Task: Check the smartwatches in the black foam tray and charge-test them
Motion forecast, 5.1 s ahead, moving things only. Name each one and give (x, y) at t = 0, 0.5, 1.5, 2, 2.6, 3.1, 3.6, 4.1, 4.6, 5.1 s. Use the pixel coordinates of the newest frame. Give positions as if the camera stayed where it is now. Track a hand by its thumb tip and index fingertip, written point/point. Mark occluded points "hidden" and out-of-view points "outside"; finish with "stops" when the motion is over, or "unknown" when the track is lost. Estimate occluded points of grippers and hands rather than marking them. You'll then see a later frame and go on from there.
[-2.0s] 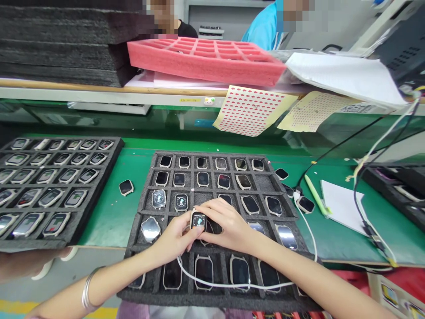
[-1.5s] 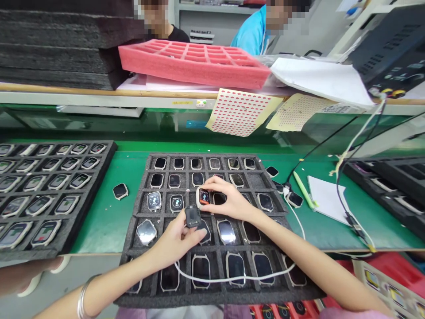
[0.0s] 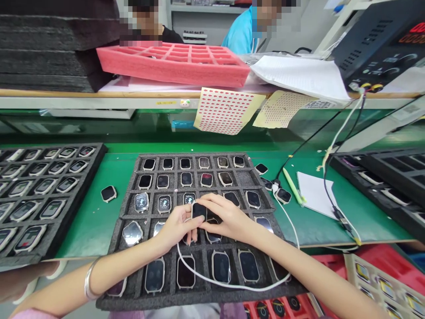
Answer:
black charging dock with white cable: hidden hidden hidden hidden hidden hidden hidden hidden (208, 215) (202, 209)
silver smartwatch body: (199, 212) (200, 214) (202, 210) (199, 212) (200, 213) (206, 210) (205, 213) (202, 216) (218, 197) (214, 203)
left hand: (207, 216)/(204, 219) (208, 218)/(205, 218) (209, 219)/(209, 223) (204, 217)/(203, 215) (205, 218)/(203, 217) (208, 222)/(207, 223) (206, 225)/(206, 226) (205, 227)/(204, 224) (209, 221)/(204, 226) (207, 220)/(204, 218)
right hand: (202, 222)/(195, 203) (201, 223)/(196, 205) (207, 221)/(196, 199) (200, 226)/(194, 201) (202, 227)/(196, 201) (208, 221)/(201, 203) (205, 225)/(198, 205) (205, 225)/(198, 205) (217, 206)/(213, 195) (237, 206)/(226, 195)

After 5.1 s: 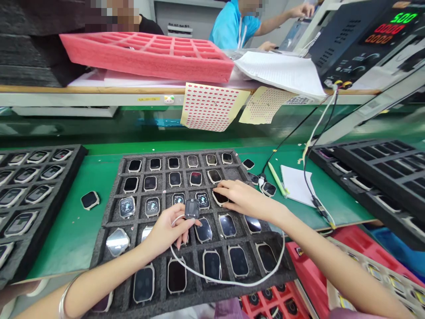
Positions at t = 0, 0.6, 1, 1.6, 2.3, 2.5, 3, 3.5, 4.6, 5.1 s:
silver smartwatch body: (220, 196) (193, 210) (190, 212) (190, 215) (192, 223) (192, 218) (218, 194) stops
silver smartwatch body: hidden hidden hidden hidden hidden hidden hidden (247, 196) (189, 218) (190, 219)
left hand: (196, 219)/(194, 217) (200, 225)/(199, 222) (197, 221)/(197, 216) (194, 223)/(197, 218) (195, 232)/(201, 229) (197, 225)/(201, 217) (202, 231)/(199, 220) (203, 229)/(199, 221) (197, 224)/(199, 219) (198, 226)/(200, 219)
right hand: (226, 201)/(215, 192) (191, 226)/(188, 204) (189, 223)/(184, 204) (188, 229)/(184, 206) (200, 228)/(188, 210) (197, 237)/(186, 205) (215, 209)/(209, 188) (244, 202)/(237, 191) (190, 229)/(183, 211) (192, 231)/(183, 209)

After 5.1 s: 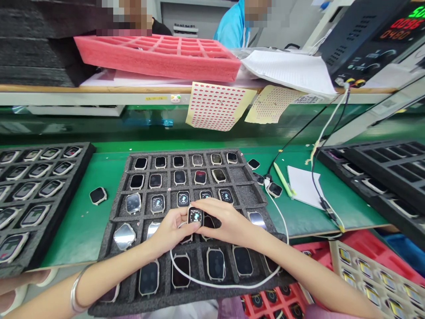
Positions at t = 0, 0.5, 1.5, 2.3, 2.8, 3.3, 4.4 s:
black charging dock with white cable: hidden hidden (198, 214) (184, 224) hidden hidden hidden
silver smartwatch body: (196, 216) (196, 217) (248, 196) (246, 195) stops
silver smartwatch body: (256, 221) (256, 221) (256, 221) (217, 235) (182, 247) (179, 254) (181, 256)
left hand: (203, 224)/(205, 218) (203, 224)/(204, 218) (208, 229)/(206, 218) (200, 261)/(196, 239) (193, 265)/(192, 244) (191, 260)/(192, 256) (192, 262)/(193, 258)
right hand: (197, 229)/(189, 207) (196, 232)/(190, 208) (253, 202)/(244, 190) unknown

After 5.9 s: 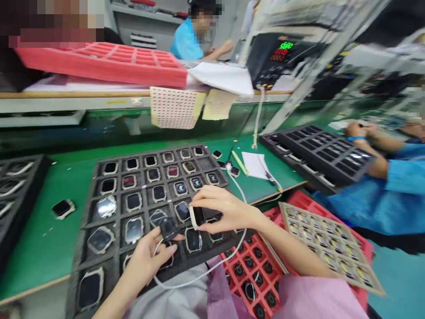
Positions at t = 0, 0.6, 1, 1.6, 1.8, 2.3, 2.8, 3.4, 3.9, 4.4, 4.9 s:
silver smartwatch body: (197, 215) (165, 228) (163, 228) (163, 233) (164, 233) (165, 234) (180, 218) (195, 206) (204, 199) stops
silver smartwatch body: (183, 211) (183, 211) (183, 211) (183, 211) (183, 211) (183, 211) (183, 210) (183, 210) (166, 229) (164, 228) (163, 232)
left hand: (180, 244)/(178, 230) (174, 235)/(177, 222) (170, 232)/(175, 223) (168, 234)/(174, 225) (169, 236)/(174, 227) (170, 237)/(173, 233) (178, 246)/(178, 228) (171, 240)/(173, 231) (173, 247)/(171, 228) (168, 232)/(174, 221) (165, 233)/(172, 226)
right hand: (197, 224)/(189, 208) (167, 240)/(156, 226) (166, 242)/(154, 225) (166, 247)/(155, 224) (165, 247)/(156, 223) (165, 247)/(156, 225) (183, 227)/(172, 206) (189, 213)/(179, 204) (168, 233)/(157, 219) (164, 236)/(153, 225) (163, 243)/(150, 224)

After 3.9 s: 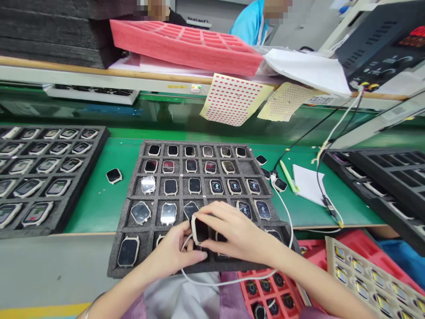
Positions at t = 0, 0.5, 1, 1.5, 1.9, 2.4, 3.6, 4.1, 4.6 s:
silver smartwatch body: (200, 229) (197, 227) (197, 231) (197, 232) (198, 231) (199, 233) hidden (210, 208) (210, 208)
silver smartwatch body: (191, 210) (191, 210) (191, 210) (191, 210) (191, 210) (191, 210) (192, 206) (178, 226) (176, 225)
left hand: (208, 252)/(207, 230) (206, 234)/(211, 223) (205, 236)/(208, 229) (204, 237)/(206, 233) (208, 236)/(209, 232) (207, 240)/(209, 229) (183, 235)/(183, 226) (184, 235)/(189, 218) (181, 230)/(186, 224)
right hand: (207, 236)/(197, 217) (201, 237)/(191, 221) (199, 243)/(189, 219) (199, 244)/(189, 219) (199, 246)/(190, 219) (202, 243)/(194, 220) (192, 218)/(183, 202) (181, 234)/(171, 222) (175, 239)/(166, 219)

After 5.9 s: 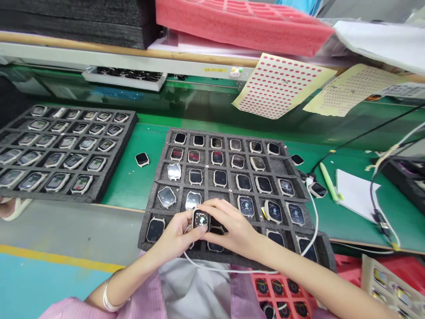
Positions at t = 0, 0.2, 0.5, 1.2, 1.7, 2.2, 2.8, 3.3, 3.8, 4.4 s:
black charging dock with white cable: hidden hidden hidden (201, 215) (176, 211) (170, 208) hidden hidden hidden (185, 200)
silver smartwatch body: (201, 221) (201, 221) (201, 221) (222, 200) hidden hidden (209, 202) (209, 202) (209, 202) hidden
silver smartwatch body: (193, 200) (193, 200) (193, 200) (193, 200) (194, 199) (180, 206) (174, 216) (178, 220) (184, 208) (196, 191)
left hand: (211, 224)/(211, 222) (211, 224)/(212, 222) (211, 225)/(211, 222) (213, 237)/(211, 220) (185, 225)/(186, 211) (185, 231)/(187, 208) (182, 218)/(187, 214) (183, 223)/(187, 223) (190, 210)/(191, 212) (199, 216)/(197, 199)
right hand: (200, 234)/(196, 210) (200, 234)/(196, 210) (200, 234)/(196, 210) (219, 213)/(215, 193) (197, 203)/(193, 192) (186, 213)/(177, 197) (178, 227)/(169, 208) (188, 249)/(184, 204) (206, 234)/(201, 202) (195, 202)/(189, 182)

